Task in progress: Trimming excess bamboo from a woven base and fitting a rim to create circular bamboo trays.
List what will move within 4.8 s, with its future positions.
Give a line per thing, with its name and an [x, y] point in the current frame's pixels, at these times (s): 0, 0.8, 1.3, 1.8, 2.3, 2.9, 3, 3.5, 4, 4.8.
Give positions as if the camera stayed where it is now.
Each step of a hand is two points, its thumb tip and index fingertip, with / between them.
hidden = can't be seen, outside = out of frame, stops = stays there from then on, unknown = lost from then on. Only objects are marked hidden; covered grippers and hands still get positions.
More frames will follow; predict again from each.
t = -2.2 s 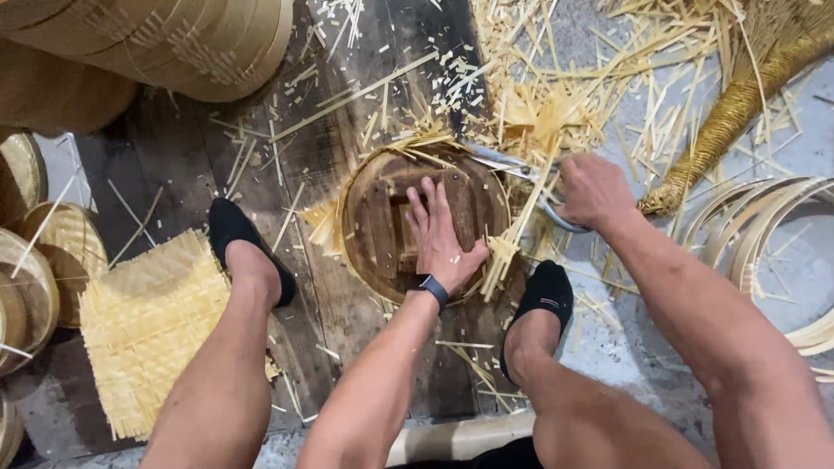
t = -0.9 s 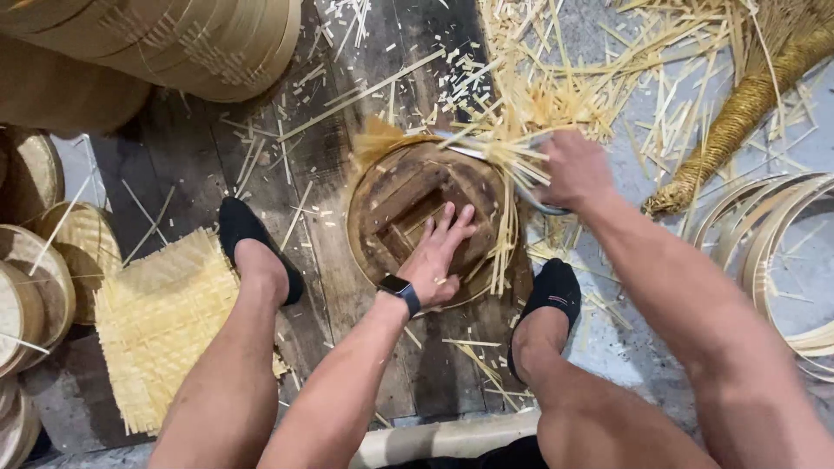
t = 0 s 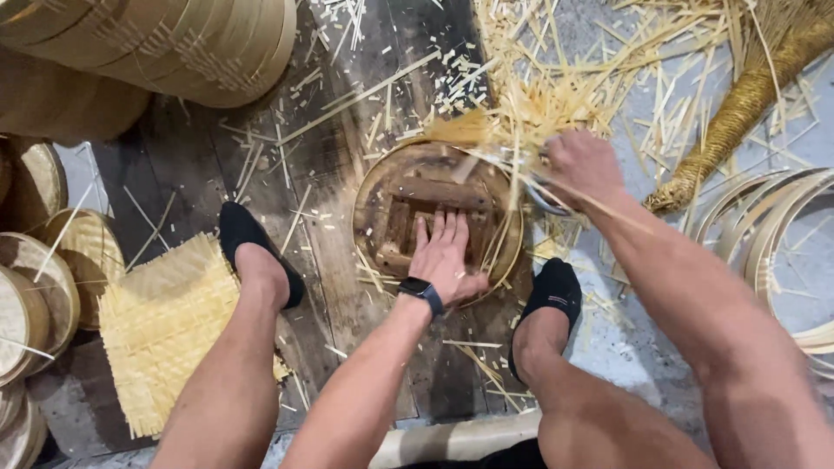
metal scissors: [524, 176] [509, 166] [527, 157] [596, 120] [624, 146] stops
round wooden mold: [437, 221] [437, 230] [427, 231] [429, 234] [441, 239] [441, 239] [441, 239] [430, 238] [442, 223] [430, 239]
round woven bamboo tray: [438, 223] [438, 231] [427, 232] [429, 235] [445, 244] [437, 239] [435, 238] [432, 235] [445, 216] [406, 198]
left hand: [483, 280]/[459, 216] [435, 308]/[463, 246] [408, 304]/[449, 257] [416, 292]/[445, 265] [490, 169]/[478, 163] [393, 164]/[384, 176] [374, 187]/[366, 192] [352, 252]/[353, 255] [420, 296]/[422, 298] [385, 269]/[364, 253]
right hand: [549, 162]/[567, 155] [537, 184]/[557, 158] [542, 181]/[566, 163] [588, 163]/[612, 155] [511, 239]/[515, 246] [650, 147]/[633, 154] [650, 156]/[622, 151] [505, 275]/[508, 268] [524, 249]/[528, 250] [441, 213]/[432, 197]

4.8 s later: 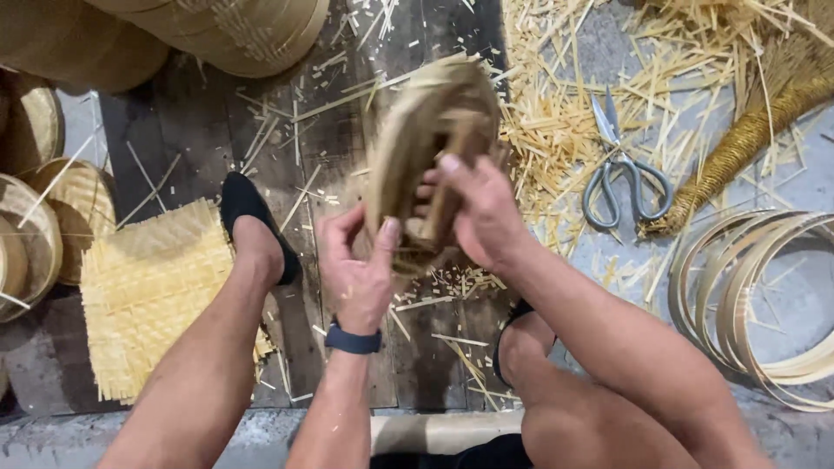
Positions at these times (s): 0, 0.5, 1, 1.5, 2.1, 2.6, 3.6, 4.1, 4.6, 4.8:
round wooden mold: [443, 167] [538, 225] [473, 195] [410, 205] stops
round woven bamboo tray: [414, 159] [477, 118] [341, 106] [452, 181] [440, 87] outside hidden hidden hidden hidden
square woven bamboo mat: [162, 297] [162, 297] [162, 297] [162, 297] [162, 297] [162, 297] [182, 324] [106, 328] [4, 346] [82, 271]
left hand: [388, 224]/[368, 210] [425, 183]/[413, 143] [211, 79]/[239, 86] [371, 127]/[369, 127] [374, 192]/[389, 170] outside [275, 302]/[241, 311] [102, 347]/[96, 350] [12, 371]/[20, 371] [101, 339]/[105, 314]
right hand: [446, 172]/[437, 163] [582, 198]/[533, 181] [529, 219]/[496, 210] [541, 269]/[528, 277] [534, 261]/[525, 268] [546, 262]/[540, 273] [508, 251]/[503, 267] [506, 258]/[500, 268] [526, 247]/[514, 255] [545, 229]/[525, 236]

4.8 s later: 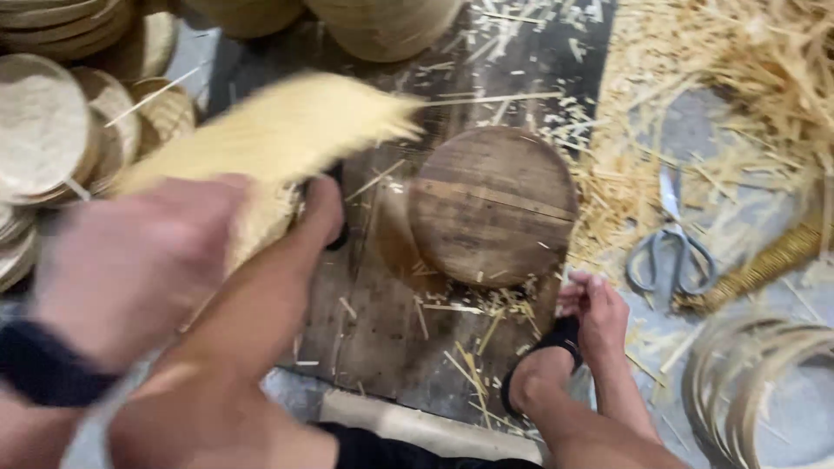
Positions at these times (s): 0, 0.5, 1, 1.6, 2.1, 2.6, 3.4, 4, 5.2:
square woven bamboo mat: [267, 143] [500, 219] [501, 210] [506, 210] [468, 206] [451, 183] [484, 217] stops
bamboo rim hoop: [795, 410] [795, 410] [795, 410] [795, 410] outside outside outside [510, 431] [397, 232]
left hand: [231, 215]/[242, 193] [451, 244]/[426, 217] [425, 204]/[413, 201] [429, 210]/[420, 208] [404, 197]/[389, 186] [388, 182]/[372, 176] [564, 298]/[603, 310] [433, 224]/[462, 307] [324, 199]/[339, 210]
right hand: [598, 279]/[573, 278] [578, 263]/[586, 258] [494, 255]/[508, 216] [496, 263]/[512, 221] outside [746, 427]/[748, 426] [612, 326]/[731, 325] [476, 294]/[530, 287] [568, 214]/[566, 212]

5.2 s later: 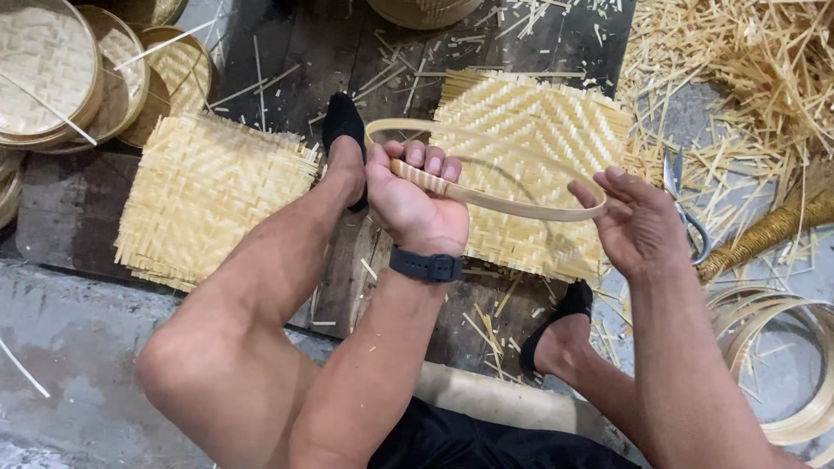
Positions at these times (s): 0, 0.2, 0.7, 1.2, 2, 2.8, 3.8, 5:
bamboo rim hoop: [485, 169] [520, 142] [532, 178] [510, 184] [513, 186] [511, 189] [531, 171] [517, 182]
left hand: [380, 144]/[399, 156] [405, 151]/[436, 161] [409, 147]/[425, 159] [420, 173]/[419, 156] [428, 172]/[422, 167] [430, 167]/[423, 155] [550, 104]/[529, 119] [576, 117]/[527, 130]
right hand: [611, 173]/[600, 175] [629, 174]/[628, 160] [631, 192]/[630, 170] [587, 206]/[596, 196] [588, 212]/[597, 209] [574, 204]/[586, 196] [559, 106]/[556, 112] [597, 154]/[578, 181]

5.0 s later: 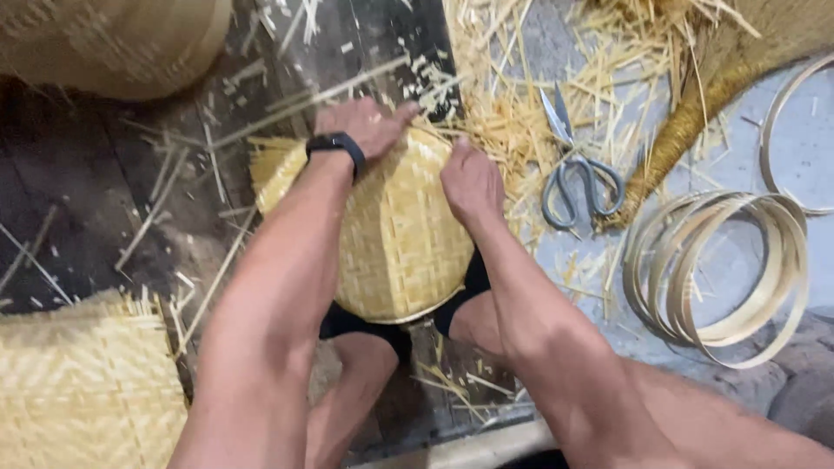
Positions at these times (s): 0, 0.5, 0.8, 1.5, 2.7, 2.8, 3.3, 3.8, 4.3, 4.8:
metal scissors: [572, 156] [572, 156] [572, 156] [572, 156] [572, 156] [572, 156] [572, 156] [554, 206] [503, 217] [522, 195]
round wooden mold: hidden hidden hidden hidden hidden hidden [412, 251] [408, 228] stops
square woven bamboo mat: [394, 224] [391, 238] [375, 234] [382, 233] [390, 228] [398, 199] [413, 253] [412, 231] stops
bamboo rim hoop: [391, 224] [394, 237] [378, 230] [384, 232] [391, 228] [398, 204] [412, 251] [408, 228] stops
left hand: [420, 111]/[378, 143] [292, 143]/[279, 131] [267, 181]/[291, 216] [267, 197]/[297, 223] [255, 217]/[285, 207] [225, 227]/[260, 207] [319, 223]/[283, 220] [456, 198]/[378, 176] [459, 218]/[408, 173] [460, 240]/[425, 177]
right hand: [465, 141]/[464, 170] [317, 127]/[327, 137] [276, 169]/[325, 155] [267, 194]/[315, 183] [490, 195]/[492, 206] [528, 192]/[516, 191] [536, 211]/[534, 200] [548, 240]/[551, 227] [507, 235]/[532, 224] [522, 211]/[542, 200]

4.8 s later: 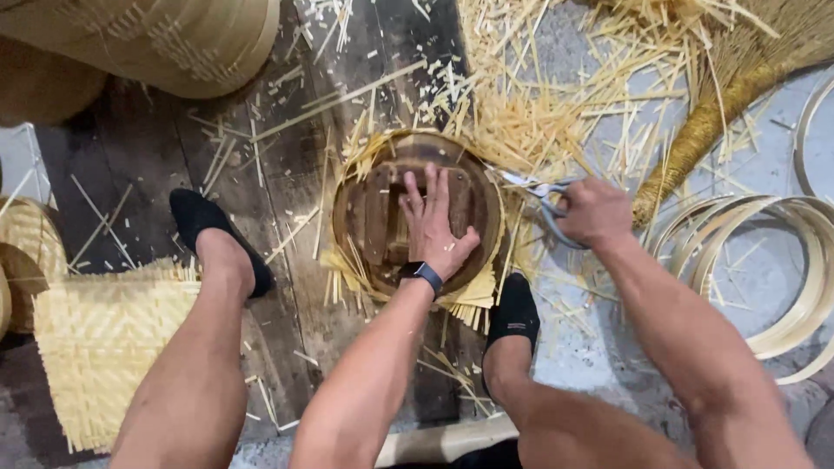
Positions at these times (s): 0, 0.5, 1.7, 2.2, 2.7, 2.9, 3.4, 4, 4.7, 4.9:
metal scissors: [541, 191] [526, 179] [519, 177] [510, 172] [511, 169] [480, 161] [485, 156] [513, 166] [479, 164] [514, 171]
left hand: [469, 230]/[434, 167] [458, 256]/[460, 186] [471, 252]/[427, 198] [451, 280]/[431, 214] [423, 294]/[435, 230] [420, 294]/[435, 232] [465, 233]/[418, 176] [435, 267]/[438, 194] [473, 231]/[415, 195] [464, 246]/[419, 197]
right hand: [540, 207]/[564, 197] [535, 193]/[560, 184] [528, 193]/[552, 184] [528, 193]/[550, 174] [535, 181]/[549, 165] [513, 173]/[523, 152] [506, 179]/[533, 161] [537, 187]/[556, 170] [507, 173]/[526, 165] [533, 184]/[554, 178]

